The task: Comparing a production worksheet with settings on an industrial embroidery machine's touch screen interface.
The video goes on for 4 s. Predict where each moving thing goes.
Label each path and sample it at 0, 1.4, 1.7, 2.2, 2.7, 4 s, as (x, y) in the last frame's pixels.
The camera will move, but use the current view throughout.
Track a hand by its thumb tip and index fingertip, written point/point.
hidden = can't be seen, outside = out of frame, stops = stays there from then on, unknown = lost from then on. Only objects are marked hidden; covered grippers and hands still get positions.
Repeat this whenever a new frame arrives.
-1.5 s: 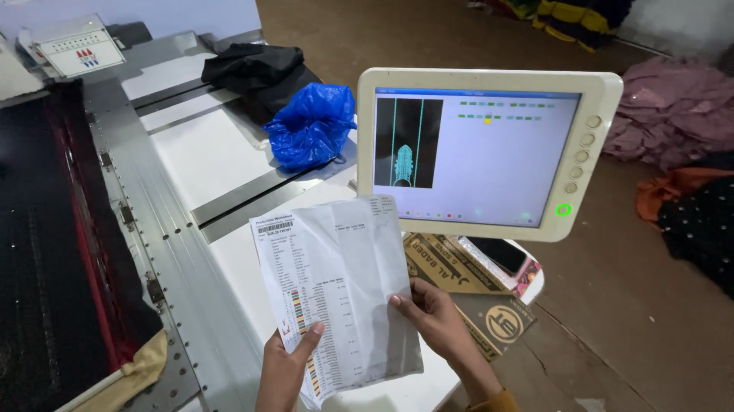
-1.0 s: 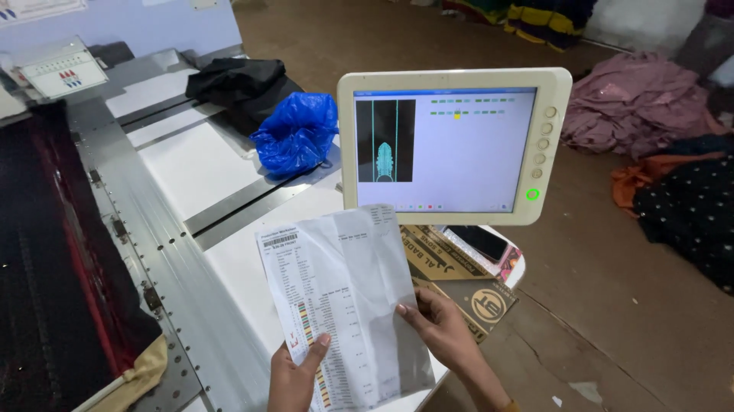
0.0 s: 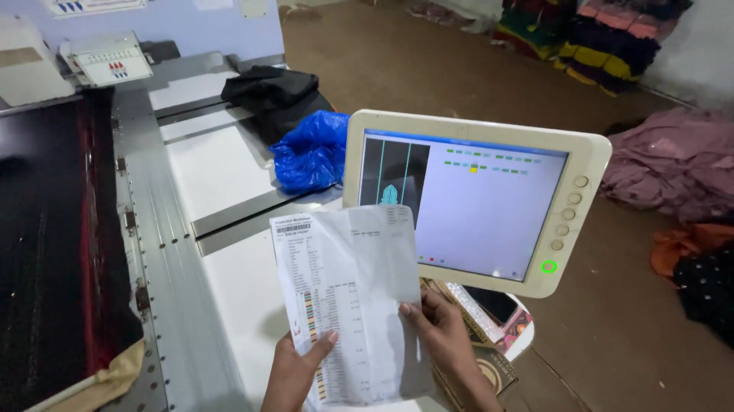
white printed production worksheet: (352, 307) (301, 301) (304, 310) (299, 309) (288, 292) (310, 304)
left hand: (334, 333)/(330, 325) (286, 338)/(282, 329) (293, 343)/(291, 333) (284, 355)/(283, 350) (277, 341)/(271, 336) (297, 361)/(289, 358)
right hand: (402, 306)/(399, 305) (403, 305)/(398, 288) (368, 322)/(361, 316) (362, 315)/(356, 316) (378, 294)/(392, 251) (362, 324)/(370, 345)

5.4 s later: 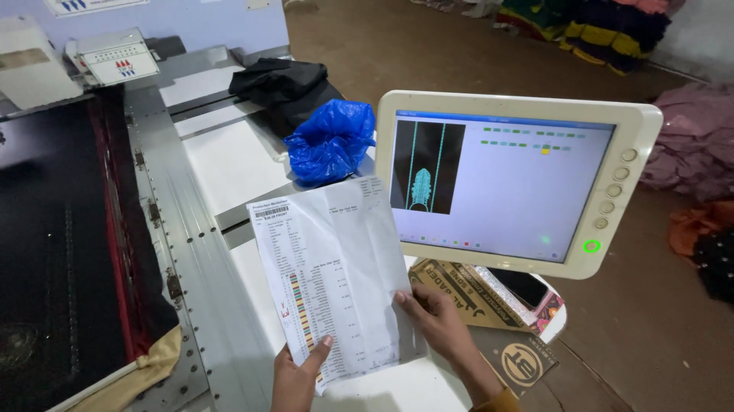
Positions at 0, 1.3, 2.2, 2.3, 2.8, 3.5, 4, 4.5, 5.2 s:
white printed production worksheet: (336, 283) (336, 287) (327, 286) (327, 285) (316, 286) (307, 285) (311, 285) stops
left hand: (329, 337)/(318, 329) (329, 334)/(321, 325) (325, 335)/(311, 335) (324, 336)/(310, 336) (316, 337)/(305, 341) (309, 338)/(299, 341) (314, 337)/(303, 337) stops
right hand: (401, 296)/(394, 305) (400, 292)/(391, 293) (411, 296)/(404, 290) (414, 297)/(410, 288) (437, 289)/(441, 256) (424, 285)/(432, 248) (452, 283)/(457, 252) (468, 276)/(479, 247) (462, 278)/(468, 256)

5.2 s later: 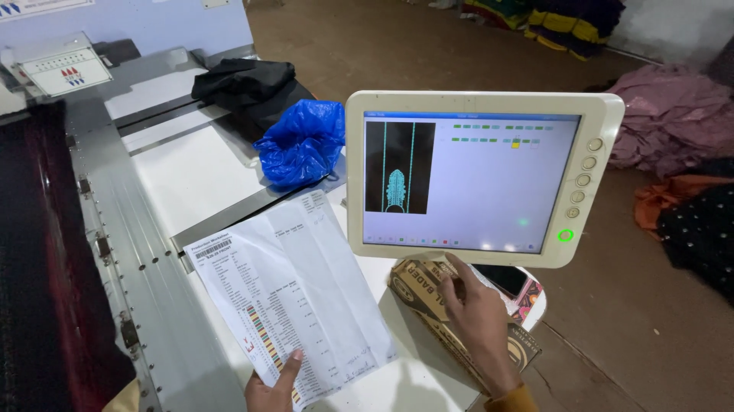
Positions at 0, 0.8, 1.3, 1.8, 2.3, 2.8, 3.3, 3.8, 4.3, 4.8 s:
white printed production worksheet: (295, 298) (297, 296) (300, 297) (298, 298) (288, 300) (297, 299) (303, 298) (300, 298) (315, 300) (315, 311)
right hand: (444, 278)/(449, 254) (449, 281)/(458, 250) (448, 281)/(458, 251) (436, 280)/(441, 253) (400, 280)/(401, 245) (431, 283)/(433, 251) (455, 276)/(460, 243) (430, 286)/(426, 282) (376, 314)/(373, 317) (374, 317)/(369, 318)

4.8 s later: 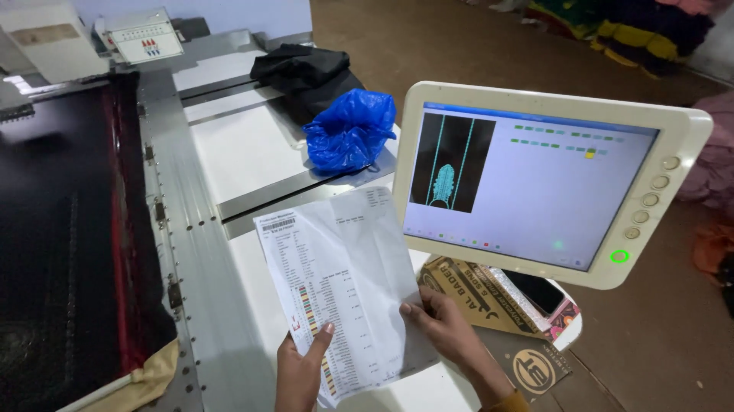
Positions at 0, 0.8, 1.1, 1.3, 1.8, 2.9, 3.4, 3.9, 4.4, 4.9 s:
white printed production worksheet: (347, 291) (334, 289) (335, 291) (347, 290) (370, 290) (294, 253) (278, 255) (370, 275) (371, 257) (362, 255)
left hand: (330, 325)/(327, 320) (321, 325)/(316, 324) (321, 326)/(315, 323) (331, 326)/(324, 322) (342, 316)/(339, 303) (286, 287)/(284, 276) (271, 290)/(267, 281) (345, 296)/(345, 283) (355, 287)/(348, 274) (348, 286)/(341, 276)
right hand: (404, 306)/(398, 306) (442, 284)/(448, 234) (436, 283)/(432, 257) (423, 287)/(419, 268) (424, 285)/(417, 277) (408, 275)/(416, 239) (401, 270)/(409, 229) (411, 286)/(410, 276) (549, 289)/(562, 265) (565, 294)/(587, 263)

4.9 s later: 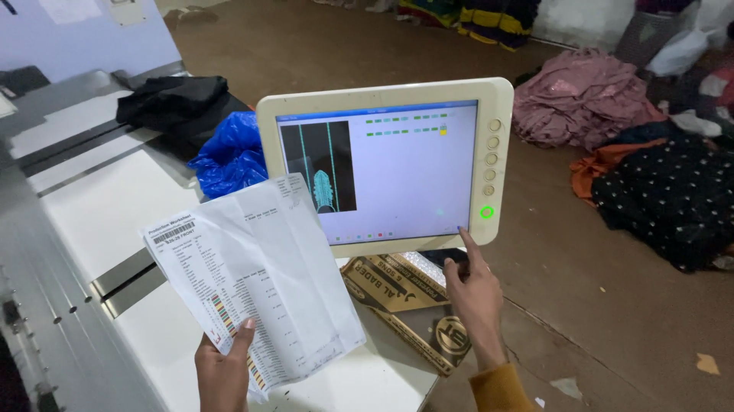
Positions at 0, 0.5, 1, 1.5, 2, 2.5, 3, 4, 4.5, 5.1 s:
white printed production worksheet: (260, 284) (240, 282) (219, 287) (201, 297) (187, 298) (188, 299) (188, 300) stops
left hand: (250, 321)/(243, 313) (236, 319)/(223, 307) (216, 326)/(200, 314) (199, 335)/(186, 324) (183, 338)/(173, 331) (182, 339)/(172, 327) (180, 341)/(171, 330) (186, 341)/(178, 331) (184, 341)/(175, 331) (180, 343)/(174, 333)
right hand: (452, 260)/(464, 227) (449, 265)/(454, 237) (414, 278)/(423, 242) (364, 285)/(365, 245) (312, 286)/(303, 242) (318, 295)/(318, 251) stops

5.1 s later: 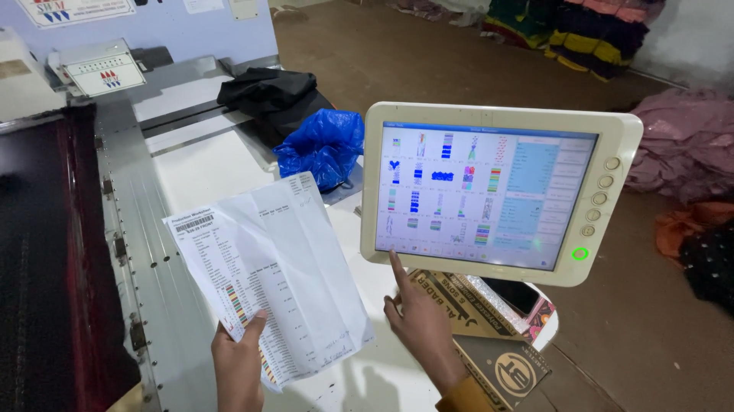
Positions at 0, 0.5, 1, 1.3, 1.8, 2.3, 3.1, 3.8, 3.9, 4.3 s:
white printed production worksheet: (273, 279) (287, 280) (312, 278) (359, 288) (354, 306) (350, 306) (297, 295) (311, 298) stops
left hand: (263, 312)/(256, 302) (274, 313)/(265, 299) (300, 310)/(290, 299) (338, 311)/(333, 304) (318, 305)/(320, 300) (320, 309)/(320, 305) (270, 309)/(268, 306) (287, 312)/(285, 305) stops
right hand: (386, 299)/(394, 249) (391, 304)/(398, 253) (442, 285)/(450, 254) (410, 295)/(407, 286) (398, 302)/(394, 290) (396, 297)/(397, 302) (386, 198)/(398, 155) (411, 302)/(422, 257) (414, 300)/(425, 256) (420, 301)/(428, 255)

